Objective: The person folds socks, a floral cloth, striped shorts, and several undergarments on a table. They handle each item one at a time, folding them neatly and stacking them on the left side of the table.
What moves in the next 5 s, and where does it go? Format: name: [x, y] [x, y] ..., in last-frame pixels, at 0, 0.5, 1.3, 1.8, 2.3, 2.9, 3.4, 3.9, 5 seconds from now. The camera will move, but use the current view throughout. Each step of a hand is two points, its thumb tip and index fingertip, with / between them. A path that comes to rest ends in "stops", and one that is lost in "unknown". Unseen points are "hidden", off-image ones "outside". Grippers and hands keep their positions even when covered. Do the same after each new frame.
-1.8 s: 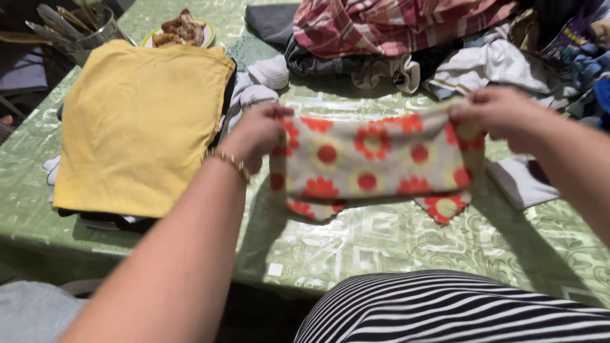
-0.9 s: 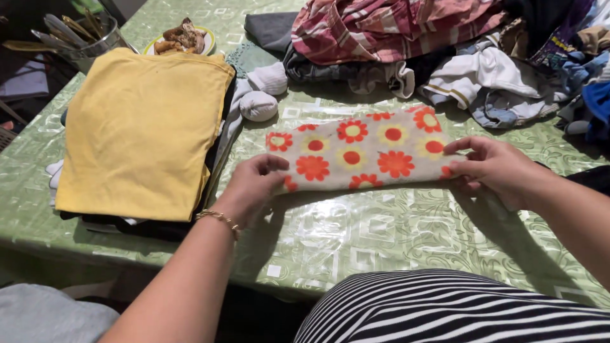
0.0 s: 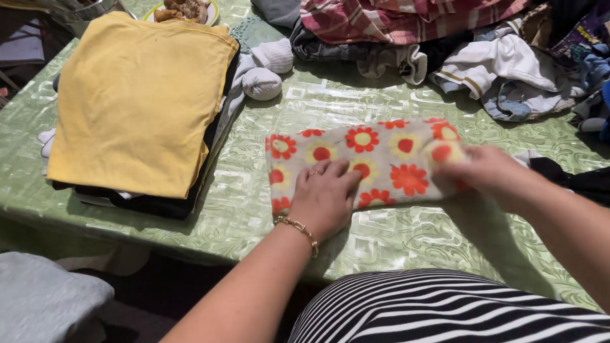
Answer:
floral cloth: [367, 164] [318, 156] [221, 168] [264, 133] [259, 168] [302, 167] stops
pink striped shorts: [405, 17] [405, 17] [405, 17] [405, 17] [405, 17] [405, 17] outside outside [406, 135]
left hand: [351, 191]/[357, 178] [283, 158]/[277, 167] [234, 162]/[238, 152] [257, 125]/[266, 110] [296, 144]/[300, 119] [370, 117]/[355, 89] [380, 115]/[366, 84] [384, 73]/[357, 63] [306, 104]/[301, 81]
right hand: [436, 169]/[442, 168] [315, 207]/[306, 176] [256, 209]/[234, 186] [290, 170]/[276, 141] [300, 195]/[288, 159] [381, 120]/[379, 86] [382, 70]/[388, 36] [381, 86]/[384, 53] [466, 177]/[454, 173]

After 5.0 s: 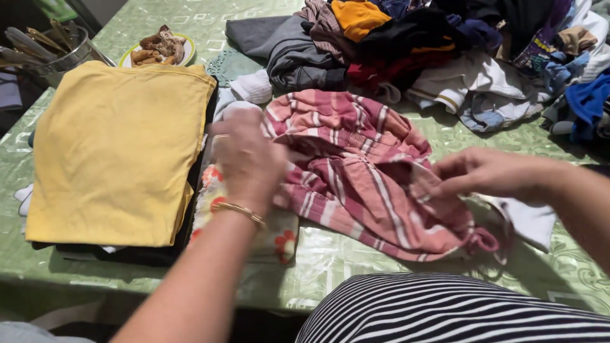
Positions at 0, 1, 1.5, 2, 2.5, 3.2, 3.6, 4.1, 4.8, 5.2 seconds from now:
pink striped shorts: [367, 171] [462, 182] [456, 206] [520, 230] [496, 232] [491, 189] [501, 185] [538, 196] [472, 164] [483, 197]
left hand: [270, 146]/[262, 125] [433, 182]/[426, 177] [409, 195]/[417, 188] [420, 206]/[433, 203] [382, 177]/[402, 175] [378, 180]/[363, 185] [415, 243]/[380, 198] [381, 193]/[383, 201] [394, 188]/[391, 189] [320, 150]/[328, 154]
right hand: [433, 203]/[422, 198] [522, 173]/[511, 152] [511, 167]/[466, 170] [577, 157]/[545, 176] [490, 144]/[477, 146] [555, 146]/[567, 137] [536, 198]/[530, 198] [589, 116]/[555, 127] [494, 187]/[482, 182] [600, 97]/[581, 111]

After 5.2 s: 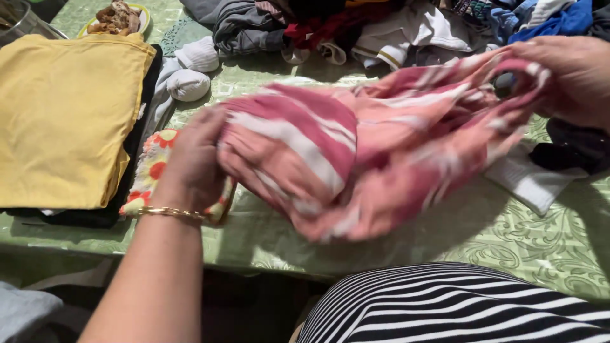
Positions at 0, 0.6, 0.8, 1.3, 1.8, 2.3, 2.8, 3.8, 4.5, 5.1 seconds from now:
pink striped shorts: [372, 148] [390, 144] [400, 143] [392, 152] [405, 160] [325, 271] outside outside outside outside
left hand: [228, 110]/[240, 115] [249, 106]/[273, 108] [269, 99]/[294, 97] [297, 146]/[292, 111] [365, 202]/[380, 193] [325, 342]/[348, 279] outside outside outside outside
right hand: [528, 46]/[512, 62] [378, 200]/[379, 184] [368, 166]/[352, 180] [455, 107]/[439, 95] [348, 281]/[311, 182] outside unknown

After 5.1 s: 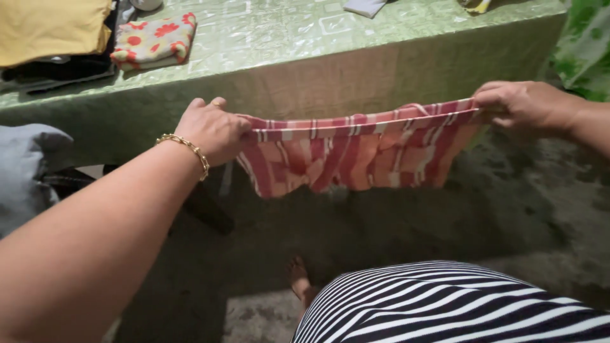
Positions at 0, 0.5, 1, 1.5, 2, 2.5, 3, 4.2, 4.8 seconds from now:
pink striped shorts: [353, 151] [358, 164] [370, 177] [366, 175] [337, 187] [361, 162] [365, 157] [292, 49] [285, 45]
left hand: [248, 150]/[242, 144] [261, 125]/[254, 125] [342, 130]/[331, 126] [360, 137]/[352, 90] [326, 147]/[330, 109] [312, 136]/[312, 103] [311, 119]/[337, 132] [247, 26]/[242, 4] [253, 23]/outside
right hand: [485, 123]/[473, 108] [473, 116]/[483, 120] [408, 121]/[411, 124] [394, 132]/[380, 107] [404, 202]/[400, 186] [423, 130]/[417, 102] [418, 102]/[396, 105] [319, 3]/outside [296, 32]/[294, 11]

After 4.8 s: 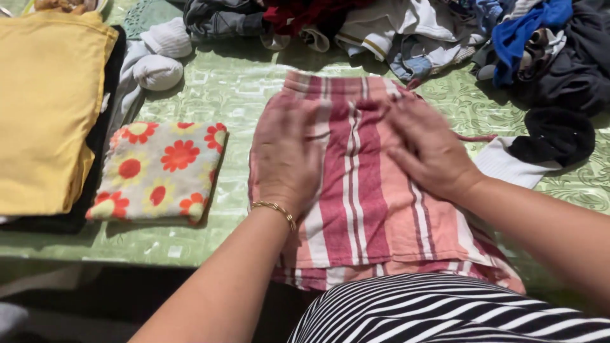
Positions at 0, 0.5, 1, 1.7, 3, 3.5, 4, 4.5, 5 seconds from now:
pink striped shorts: [367, 181] [366, 186] [387, 214] [359, 133] [357, 151] [356, 155] [200, 90] outside outside
left hand: [318, 143]/[308, 103] [290, 159]/[283, 157] [294, 180]/[297, 127] [251, 101]/[257, 89] [334, 154]/[327, 118] [303, 164]/[262, 160] [170, 106]/[107, 55] outside [13, 135]/outside
right hand: [386, 156]/[384, 118] [404, 157]/[427, 157] [440, 131]/[418, 92] [418, 73]/[400, 49] [359, 152]/[344, 115] [395, 131]/[401, 129] [275, 40]/outside outside [62, 13]/outside

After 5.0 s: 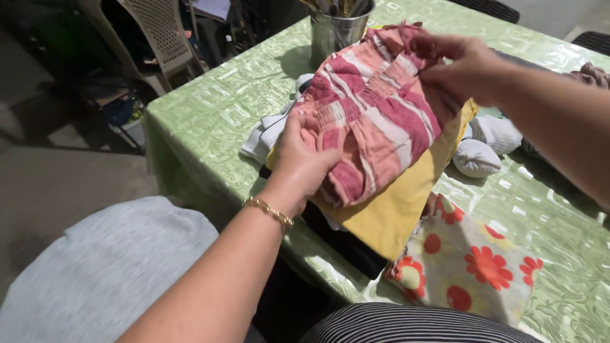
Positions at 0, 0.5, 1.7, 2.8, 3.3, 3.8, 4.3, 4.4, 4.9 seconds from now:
pink striped shorts: [372, 114] [362, 121] [504, 158] stops
left hand: [340, 151]/[318, 126] [338, 164]/[318, 136] outside outside outside outside outside outside outside
right hand: [419, 73]/[411, 43] [409, 113]/[393, 98] outside outside outside outside outside outside outside

